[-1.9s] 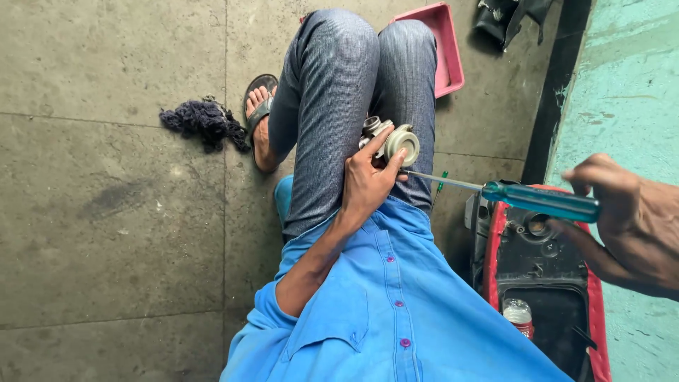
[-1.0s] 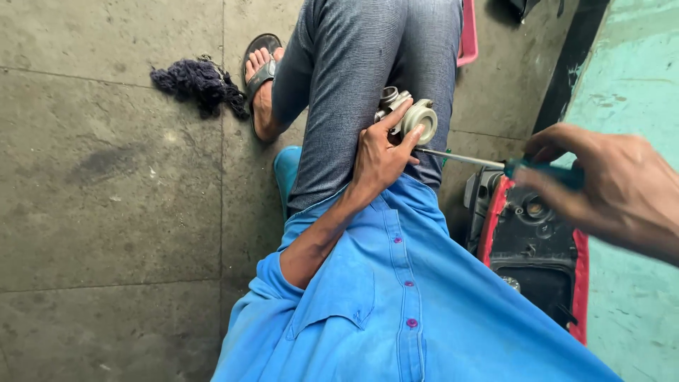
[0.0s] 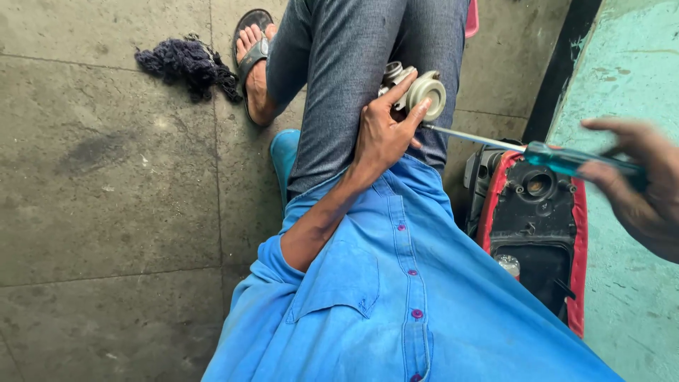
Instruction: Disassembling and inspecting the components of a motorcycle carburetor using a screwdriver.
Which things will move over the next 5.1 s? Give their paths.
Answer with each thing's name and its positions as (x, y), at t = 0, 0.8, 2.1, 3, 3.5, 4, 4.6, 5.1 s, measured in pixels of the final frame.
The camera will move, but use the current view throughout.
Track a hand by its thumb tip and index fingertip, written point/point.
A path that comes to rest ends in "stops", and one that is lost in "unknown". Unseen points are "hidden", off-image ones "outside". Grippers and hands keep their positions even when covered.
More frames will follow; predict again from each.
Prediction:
silver metal carburetor: (417, 92) (417, 91) (416, 95) (417, 92) (425, 79) (407, 78) (401, 66) (402, 68)
large teal-handled screwdriver: (537, 154) (534, 146) (533, 143) (525, 151) (567, 131) (559, 127) (552, 116) (553, 117)
left hand: (427, 103)/(416, 69) (427, 103)/(415, 70) (426, 106)/(415, 73) (424, 104)/(415, 72) (431, 94)/(420, 65) (455, 91)/(434, 59) (450, 84)/(439, 61) (453, 88)/(439, 62)
right hand: (580, 179)/(581, 133) (602, 165)/(587, 132) (556, 169)/(542, 129) (551, 183)/(527, 149) (578, 151)/(587, 124) (571, 145)/(580, 121) (562, 139)/(561, 107) (567, 139)/(561, 110)

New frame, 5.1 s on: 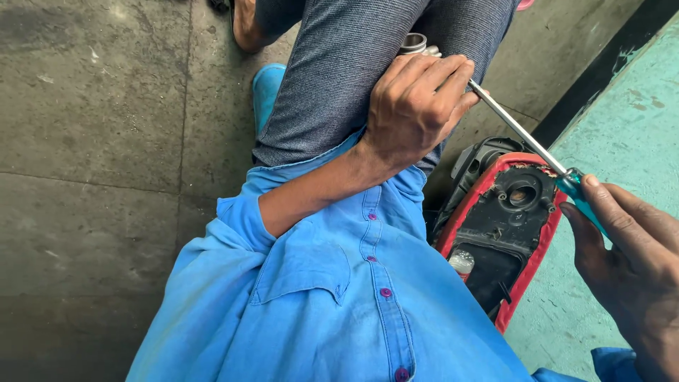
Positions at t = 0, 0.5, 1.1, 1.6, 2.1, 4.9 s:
silver metal carburetor: (420, 51) (420, 49) (438, 52) (443, 86) (445, 93) (439, 96)
large teal-handled screwdriver: (568, 179) (571, 168) (587, 161) (526, 178) hidden hidden
left hand: (472, 98)/(468, 62) (469, 96)/(465, 62) (459, 87)/(471, 64) (463, 94)/(468, 52) (466, 103)/(477, 56) (423, 96)/(450, 54)
right hand: (570, 208)/(580, 178) (592, 198)/(583, 166) (636, 221)/(645, 168) (562, 256)/(583, 233) unknown

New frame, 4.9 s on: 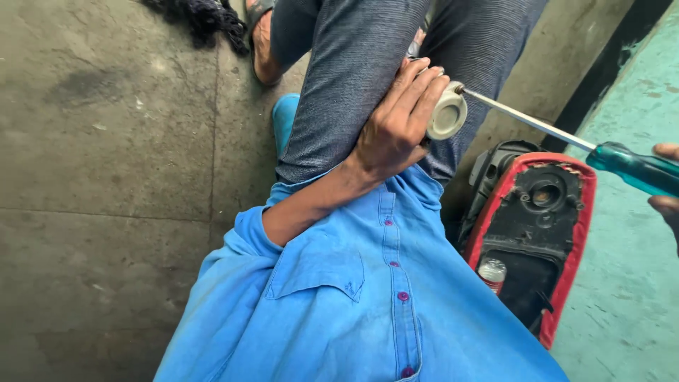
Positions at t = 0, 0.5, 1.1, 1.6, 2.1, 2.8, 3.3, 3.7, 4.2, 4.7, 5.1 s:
silver metal carburetor: (440, 107) (436, 68) (465, 84) (418, 55) (430, 64) (419, 63) (415, 64) (413, 65) (410, 65) (410, 70) (407, 73)
large teal-handled screwdriver: hidden hidden (601, 156) (531, 174) (519, 170) (495, 200) (491, 207) (488, 207) (485, 209) (495, 200) (495, 206)
left hand: (427, 109)/(445, 71) (451, 96)/(463, 26) (453, 97)/(501, 61) (440, 102)/(467, 86) (451, 112)/(457, 79) (469, 104)/(452, 86) (466, 108)/(446, 89) (462, 110)/(444, 90) (467, 112)/(442, 91) (467, 111)/(444, 95) (459, 110)/(443, 99)

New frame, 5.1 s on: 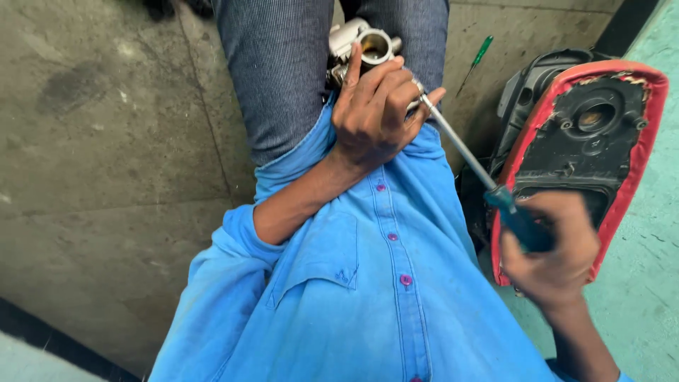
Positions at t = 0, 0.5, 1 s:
right hand: (515, 218)/(529, 201) (495, 231)/(523, 197) (494, 232)/(516, 207)

